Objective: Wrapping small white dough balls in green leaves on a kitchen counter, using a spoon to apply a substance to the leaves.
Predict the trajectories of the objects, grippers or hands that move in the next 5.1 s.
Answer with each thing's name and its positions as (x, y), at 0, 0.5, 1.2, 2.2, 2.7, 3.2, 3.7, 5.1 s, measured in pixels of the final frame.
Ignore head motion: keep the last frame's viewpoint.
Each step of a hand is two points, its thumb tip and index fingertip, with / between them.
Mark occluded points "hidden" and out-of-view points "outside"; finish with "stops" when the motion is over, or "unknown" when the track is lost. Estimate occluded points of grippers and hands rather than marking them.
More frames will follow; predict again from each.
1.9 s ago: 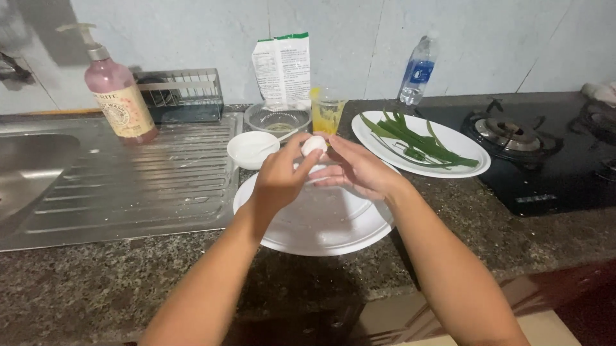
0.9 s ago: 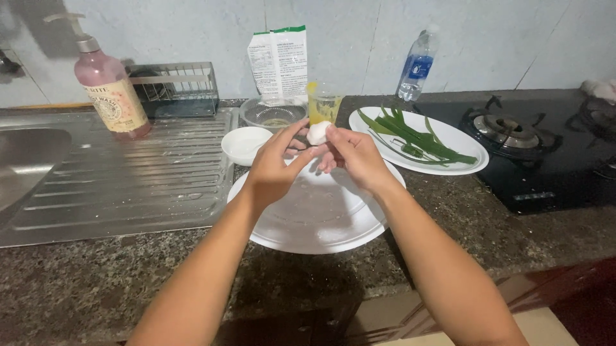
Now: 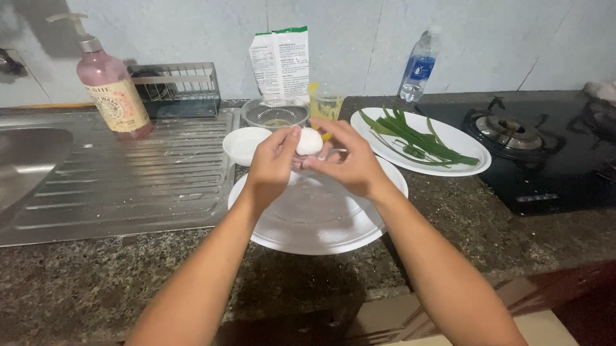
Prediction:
white dough ball: (308, 141) (316, 138) (313, 142) (325, 158) (312, 156) (312, 153) hidden (307, 152)
smaller white dough piece: hidden hidden hidden hidden hidden hidden (339, 153) (328, 189)
left hand: (299, 125)/(311, 132) (315, 140)/(314, 132) (309, 137)/(313, 136) (331, 168)/(321, 141) (324, 157)/(320, 147) (321, 155)/(318, 144) (329, 187)/(326, 177) (316, 150)/(314, 143)
right hand: (304, 164)/(314, 122) (311, 156)/(320, 125) (315, 159)/(321, 133) (333, 150)/(326, 147) (317, 158)/(316, 172) (321, 152)/(317, 168) (336, 158)/(337, 168) (454, 116)/(456, 115)

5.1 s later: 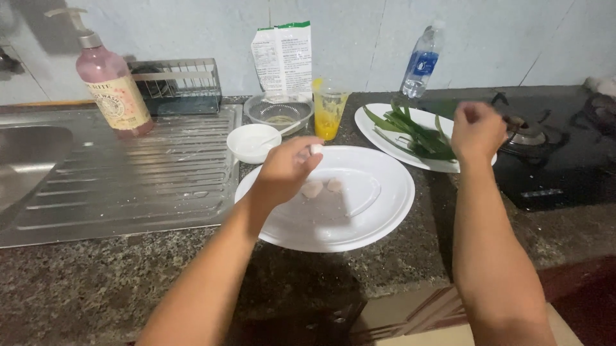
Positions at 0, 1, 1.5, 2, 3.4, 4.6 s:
white dough ball: (316, 149) (321, 143) (333, 158) (326, 153) hidden hidden
long green leaf strip: (438, 108) (361, 204) (363, 211) stops
left hand: (326, 146)/(321, 140) (324, 150)/(321, 127) (340, 164)/(345, 147) (337, 160)/(338, 142) (345, 166)/(340, 138) (338, 153)/(345, 139)
right hand: (461, 111)/(462, 111) (362, 152)/(349, 144) (340, 163)/(337, 138) (331, 153)/(331, 139) (347, 151)/(339, 147) (340, 147)/(326, 148)

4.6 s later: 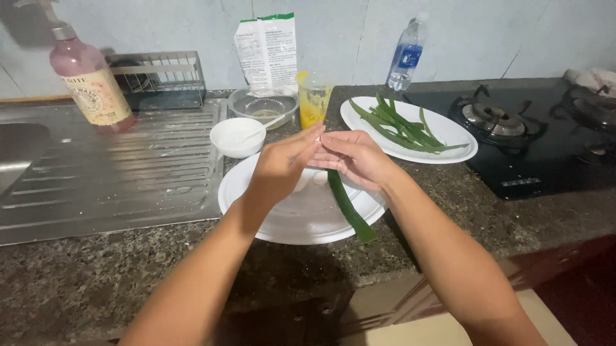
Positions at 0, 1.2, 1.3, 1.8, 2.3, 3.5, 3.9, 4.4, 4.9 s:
left hand: (316, 144)/(324, 130) (321, 148)/(331, 132) (319, 145)/(328, 127) (316, 143)/(321, 124) (326, 147)/(329, 131) (323, 147)/(317, 131) (321, 146)/(320, 134) (323, 147)/(326, 125) (331, 140)/(324, 129)
right hand: (320, 138)/(306, 139) (324, 141)/(319, 144) (323, 138)/(316, 140) (321, 130)/(310, 131) (324, 137)/(318, 137) (328, 124)/(312, 142) (323, 134)/(310, 135) (326, 133)/(319, 122) (327, 132)/(324, 133)

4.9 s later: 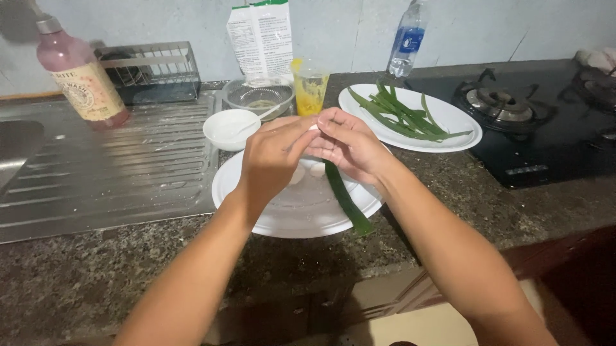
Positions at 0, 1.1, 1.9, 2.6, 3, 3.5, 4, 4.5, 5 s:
white dough ball: (314, 127) (310, 136) (294, 131) (310, 138) (321, 150) (309, 139) (296, 126) (281, 112) (150, 59)
long green leaf strip: (342, 193) (342, 193) (343, 169) (342, 100) (353, 89) (354, 89) (322, 134) (281, 118) (171, 106)
left hand: (324, 130)/(317, 118) (315, 141)/(321, 119) (302, 138)/(302, 120) (319, 141)/(318, 134) (330, 153)/(330, 144) (331, 151)/(334, 146) (312, 164)/(317, 166) (282, 113)/(295, 111) (141, 64)/(157, 47)
right hand: (321, 121)/(318, 123) (309, 133)/(308, 132) (335, 154)/(344, 163) (340, 111)/(342, 106) (349, 104)/(352, 99) (352, 102)/(353, 97) (361, 93)/(360, 78) (406, 87)/(395, 87) (272, 106)/(275, 120)

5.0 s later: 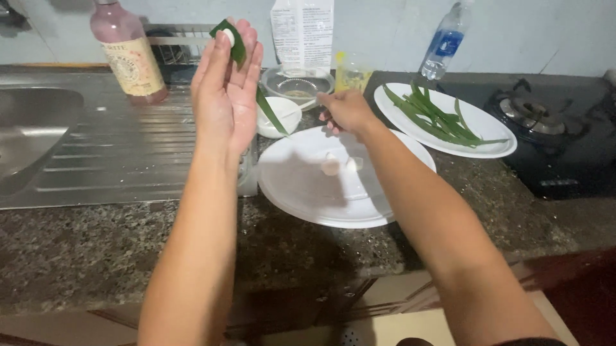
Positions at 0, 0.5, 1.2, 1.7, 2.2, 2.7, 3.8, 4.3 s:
white dough ball: (228, 37) (204, 29) (349, 111) (329, 125) (316, 135) hidden hidden (344, 258)
long green leaf strip: (252, 85) (200, 48) (349, 138) (334, 114) (344, 131) (350, 136) (342, 215) (350, 232)
white plastic spoon: (301, 107) (293, 94) (335, 83) (362, 76) (357, 77) (367, 59) (392, 101) (404, 200)
left hand: (225, 41)/(231, 26) (195, 34)/(212, 16) (348, 113)/(372, 116) (316, 95)/(319, 103) (318, 133)/(321, 138) (328, 143)/(326, 153) (325, 253)/(312, 242) (347, 257)/(343, 248)
right hand: (319, 95)/(319, 109) (310, 85)/(307, 96) (407, 37)/(398, 51) (381, 46)/(387, 59) (370, 44)/(371, 59) (406, 36)/(405, 52) (431, 87)/(423, 98) (447, 212)/(441, 208)

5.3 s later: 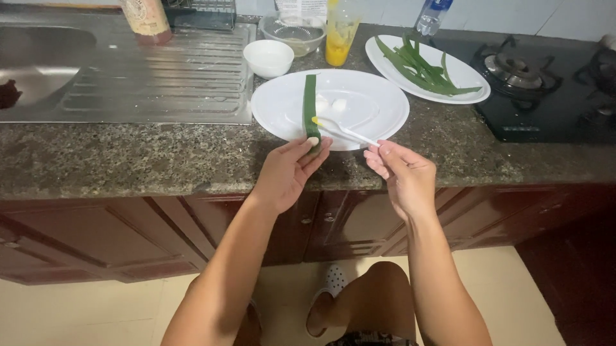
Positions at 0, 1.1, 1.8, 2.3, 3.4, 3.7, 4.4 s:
white plastic spoon: (345, 132) (346, 148) (359, 140) (349, 144) (349, 144) (354, 140) (365, 141)
right hand: (383, 149)/(381, 141) (381, 168)/(381, 158) (397, 165)/(395, 154) (387, 159)/(383, 153) (381, 157)/(379, 151) (388, 156)/(387, 149) (409, 152)/(401, 151)

